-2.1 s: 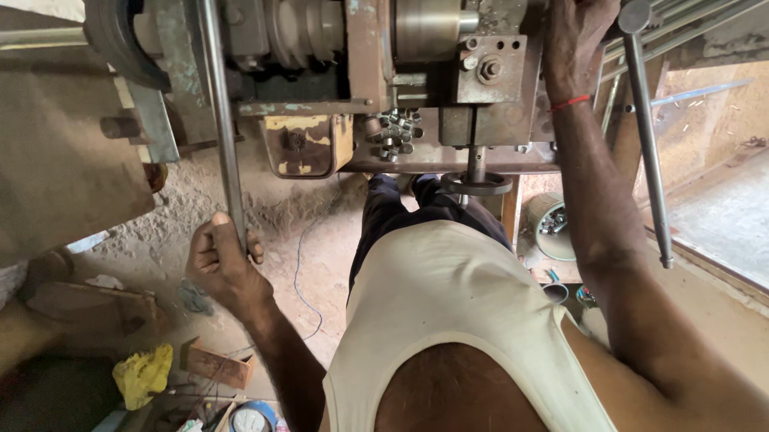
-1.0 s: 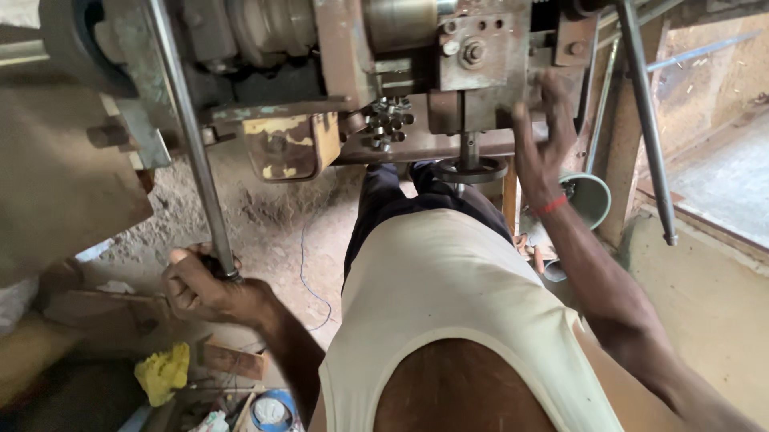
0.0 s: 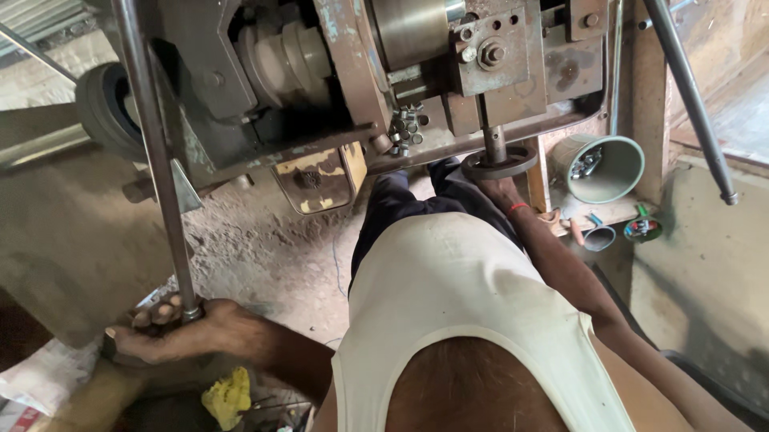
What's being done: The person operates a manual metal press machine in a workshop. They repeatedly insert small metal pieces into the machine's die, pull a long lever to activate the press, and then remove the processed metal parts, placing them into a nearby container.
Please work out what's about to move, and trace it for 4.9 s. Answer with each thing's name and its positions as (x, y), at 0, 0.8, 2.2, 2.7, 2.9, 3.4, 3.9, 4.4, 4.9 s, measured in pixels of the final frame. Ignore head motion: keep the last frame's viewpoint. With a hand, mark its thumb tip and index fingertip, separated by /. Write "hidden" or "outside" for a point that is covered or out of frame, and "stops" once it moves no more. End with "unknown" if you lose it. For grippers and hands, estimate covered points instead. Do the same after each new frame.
long steel lever: (157, 156) (135, 139) (133, 152) (137, 155) (136, 154) (136, 153) (140, 156) (137, 154) (145, 156)
left hand: (110, 343)/(129, 320) (83, 333)/(110, 328) (81, 339)/(103, 334) (80, 340)/(102, 332) (79, 338)/(106, 330) (82, 338)/(102, 329) (82, 336)/(106, 331) (81, 332)/(109, 329) (103, 347)/(109, 331)
right hand: (463, 168)/(465, 161) (451, 177)/(461, 190) (479, 184)/(476, 191) (551, 155)/(516, 181) (554, 156)/(519, 180) (558, 152)/(521, 172) (468, 186)/(472, 188) (475, 194)/(472, 188) (464, 191)/(461, 197)

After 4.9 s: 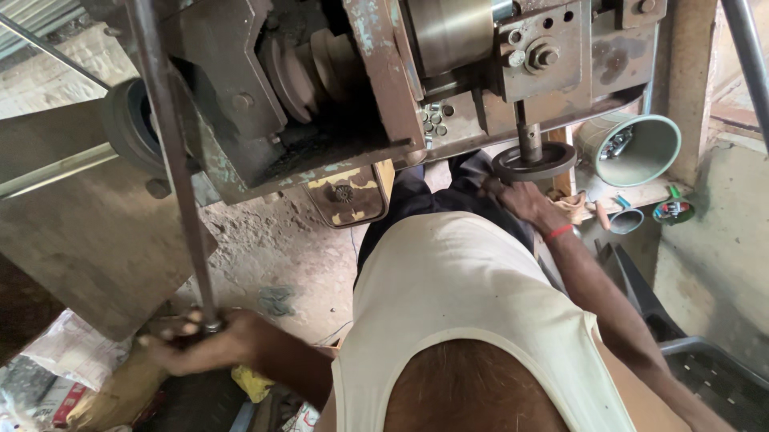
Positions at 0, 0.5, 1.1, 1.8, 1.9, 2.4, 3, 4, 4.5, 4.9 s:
long steel lever: (175, 162) (170, 163) (169, 165) (189, 172) (185, 171) (190, 163) (179, 160) stops
left hand: (157, 351)/(160, 334) (136, 349)/(146, 338) (190, 327)/(149, 332) (188, 320)/(151, 328) (193, 312)/(150, 335) (195, 317)/(165, 328) (144, 347)/(141, 330) (140, 343)/(153, 329) (162, 345)/(151, 329) (170, 336)/(143, 336)
right hand: (496, 183)/(493, 188) (505, 181)/(507, 182) (595, 144)/(556, 168) (502, 171)/(507, 172) (528, 159)/(531, 158) (537, 170)/(536, 157) (507, 177)/(507, 175) (539, 166)/(530, 181) (506, 180)/(504, 176) (507, 183)/(502, 182)

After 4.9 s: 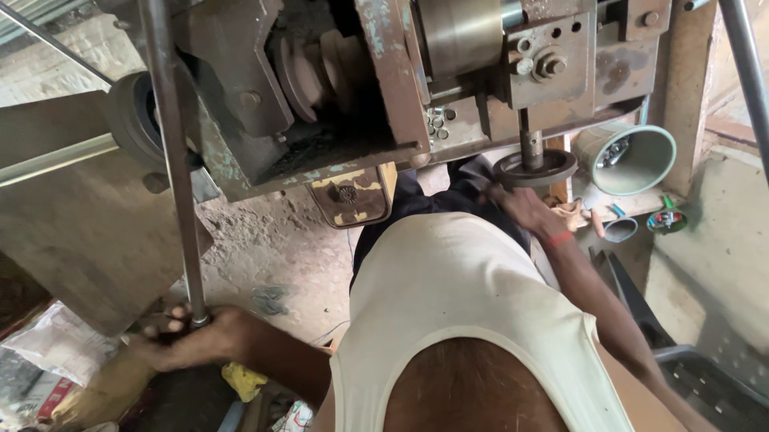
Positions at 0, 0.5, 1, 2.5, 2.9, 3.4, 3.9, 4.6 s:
left hand: (165, 337)/(137, 335) (134, 346)/(151, 333) (136, 344)/(154, 335) (133, 345)/(149, 331) (134, 347)/(148, 335) (148, 356)/(133, 334) (172, 327)/(146, 332) (139, 348)/(139, 326)
right hand: (505, 190)/(500, 190) (530, 176)/(523, 187) (602, 151)/(557, 164) (547, 181)/(538, 169) (587, 157)/(551, 161) (602, 147)/(556, 166) (540, 167)/(537, 176) (515, 194)/(505, 193)

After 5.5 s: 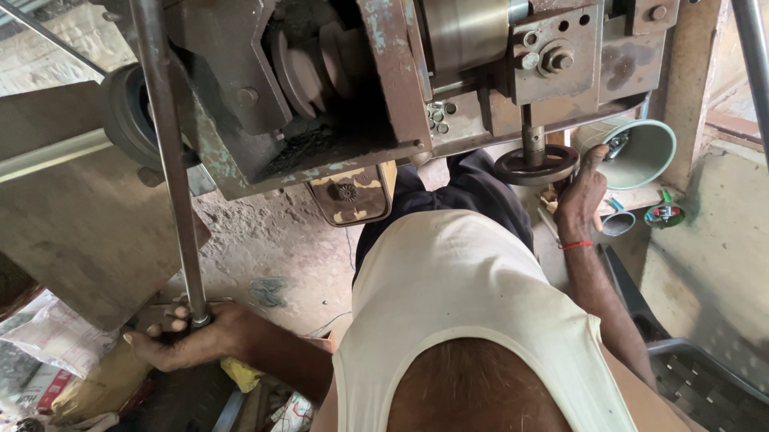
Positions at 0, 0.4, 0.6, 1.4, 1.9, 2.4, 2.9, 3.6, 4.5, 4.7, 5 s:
left hand: (136, 347)/(137, 332) (136, 345)/(152, 333) (135, 345)/(146, 332) (136, 348)/(140, 329) (155, 342)/(136, 330) (152, 347)/(136, 330) (194, 332)/(143, 329) (137, 347)/(136, 326) (130, 341)/(157, 333) (132, 343)/(159, 332) (167, 333)/(145, 325)
right hand: (607, 148)/(560, 163) (529, 176)/(521, 183) (520, 172)/(519, 167) (537, 187)/(530, 187) (581, 161)/(550, 167) (602, 150)/(558, 173) (531, 171)/(528, 168) (520, 197)/(507, 191) (603, 148)/(554, 162) (602, 145)/(555, 160) (506, 180)/(510, 175)

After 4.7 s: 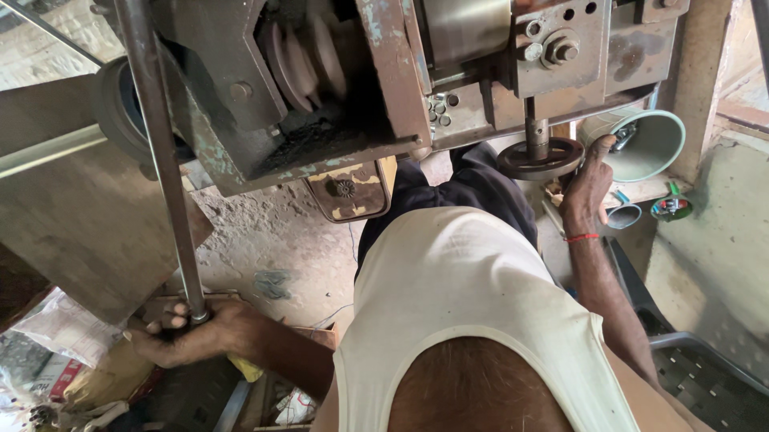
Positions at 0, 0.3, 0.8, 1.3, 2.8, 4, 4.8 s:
left hand: (133, 340)/(160, 329) (168, 330)/(146, 322) (154, 334)/(149, 324) (136, 337)/(147, 322) (190, 301)/(140, 323) (204, 311)/(144, 339) (162, 320)/(149, 327)
right hand: (614, 139)/(564, 153) (512, 175)/(516, 169) (515, 180)/(513, 175) (554, 174)/(536, 174) (558, 171)/(554, 172) (503, 182)/(500, 183) (612, 149)/(567, 150)

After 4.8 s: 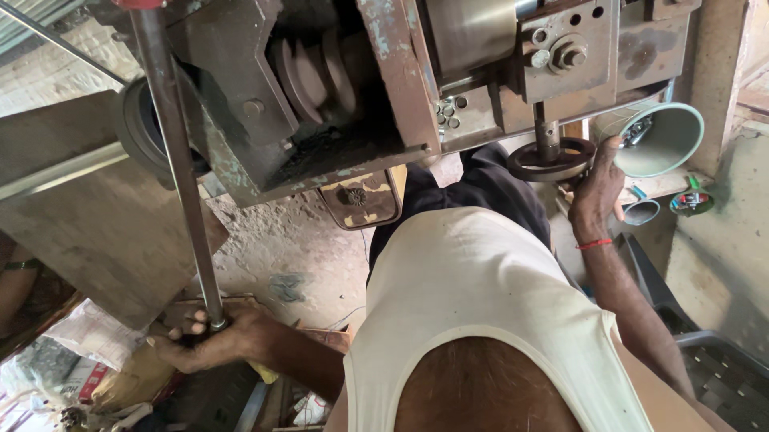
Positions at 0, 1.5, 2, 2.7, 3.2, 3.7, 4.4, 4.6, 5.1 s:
left hand: (179, 325)/(168, 332) (207, 307)/(164, 341) (210, 332)/(159, 332) (160, 349)/(165, 330) (191, 323)/(161, 328) (204, 316)/(165, 335) (155, 347)/(159, 332) (168, 347)/(161, 334) (159, 348)/(169, 334)
right hand: (620, 143)/(574, 145) (543, 168)/(533, 159) (528, 169)/(529, 167) (623, 135)/(574, 145) (521, 171)/(526, 167) (526, 175)/(526, 172) (528, 165)/(527, 161) (570, 157)/(552, 162) (627, 134)/(579, 143)

